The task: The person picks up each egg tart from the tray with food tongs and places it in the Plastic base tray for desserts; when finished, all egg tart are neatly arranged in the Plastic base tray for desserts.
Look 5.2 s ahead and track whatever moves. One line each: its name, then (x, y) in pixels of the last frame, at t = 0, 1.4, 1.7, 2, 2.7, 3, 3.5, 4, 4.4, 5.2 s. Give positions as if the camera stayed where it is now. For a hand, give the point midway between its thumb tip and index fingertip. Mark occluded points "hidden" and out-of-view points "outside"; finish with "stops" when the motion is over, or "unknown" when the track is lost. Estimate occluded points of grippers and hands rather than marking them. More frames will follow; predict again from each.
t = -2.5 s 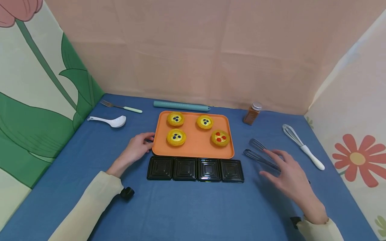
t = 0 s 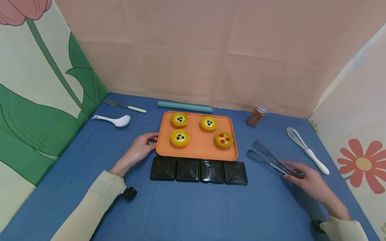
metal food tongs: (279, 165) (264, 158) (260, 156) (256, 154) (254, 153) (253, 153) (256, 157) (266, 169) (274, 184) (275, 192)
egg tart with red strawberry topping: (224, 140) (224, 140) (224, 140) (224, 140) (222, 140) (221, 140) (223, 142) (229, 149) (233, 161) (236, 170)
right hand: (279, 169) (267, 163) (261, 160) (259, 158) (256, 159) (256, 159) (259, 162) (269, 174) (276, 189) (278, 199)

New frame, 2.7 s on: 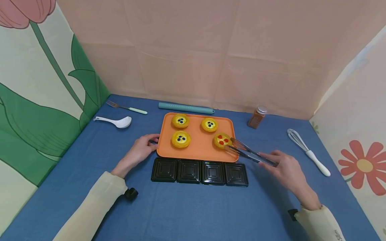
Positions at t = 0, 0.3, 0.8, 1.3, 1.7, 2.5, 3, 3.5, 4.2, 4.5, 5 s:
metal food tongs: (254, 154) (253, 154) (256, 158) (266, 170) (274, 185) (276, 194) (279, 172) (258, 154) (243, 145) (240, 143) (236, 140)
egg tart with red strawberry topping: (223, 141) (222, 141) (223, 143) (230, 150) (234, 163) (236, 171) stops
right hand: (256, 160) (257, 160) (260, 164) (269, 176) (277, 191) (279, 200) (282, 177) (261, 161) (247, 151) (243, 149) (241, 146)

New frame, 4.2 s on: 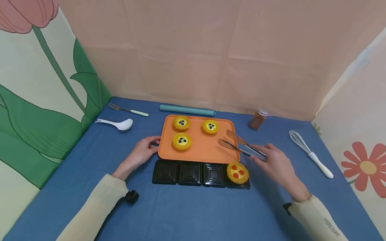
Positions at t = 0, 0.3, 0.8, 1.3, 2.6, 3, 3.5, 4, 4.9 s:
metal food tongs: (244, 147) (241, 145) (238, 142) (234, 139) (234, 139) (240, 148) (247, 171) (252, 185) (251, 188)
egg tart with blueberry topping: (210, 127) (210, 127) (210, 127) (210, 127) (210, 127) (210, 134) (213, 152) (214, 163) (214, 170)
right hand: (248, 153) (245, 151) (242, 148) (239, 144) (238, 146) (243, 156) (252, 178) (255, 191) (255, 194)

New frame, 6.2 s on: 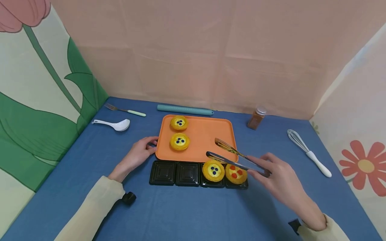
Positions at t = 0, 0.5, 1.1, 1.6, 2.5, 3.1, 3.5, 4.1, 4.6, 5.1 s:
metal food tongs: (240, 159) (228, 152) (223, 149) (217, 148) (210, 145) (209, 146) (211, 145) (218, 161) (224, 171) (223, 174)
egg tart with blueberry topping: (180, 142) (180, 142) (180, 142) (180, 142) (180, 142) (180, 140) (181, 139) (182, 155) (187, 165) (186, 170)
right hand: (245, 165) (234, 158) (227, 154) (222, 153) (215, 149) (214, 150) (217, 149) (225, 164) (231, 173) (229, 178)

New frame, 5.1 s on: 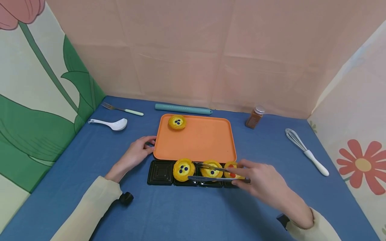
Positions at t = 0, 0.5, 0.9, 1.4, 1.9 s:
metal food tongs: (221, 174) (224, 173) (222, 160) (216, 143) (210, 135)
right hand: (227, 178) (229, 176) (228, 165) (222, 149) (215, 140)

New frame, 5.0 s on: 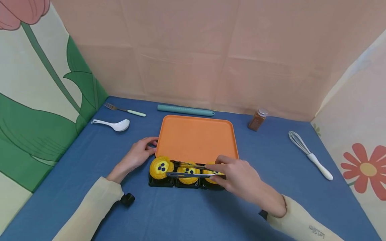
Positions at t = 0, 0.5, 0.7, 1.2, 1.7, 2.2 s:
metal food tongs: (198, 171) (196, 173) (198, 173) (206, 170) (235, 167) (271, 169)
right hand: (206, 174) (203, 176) (205, 175) (213, 173) (239, 173) (274, 174)

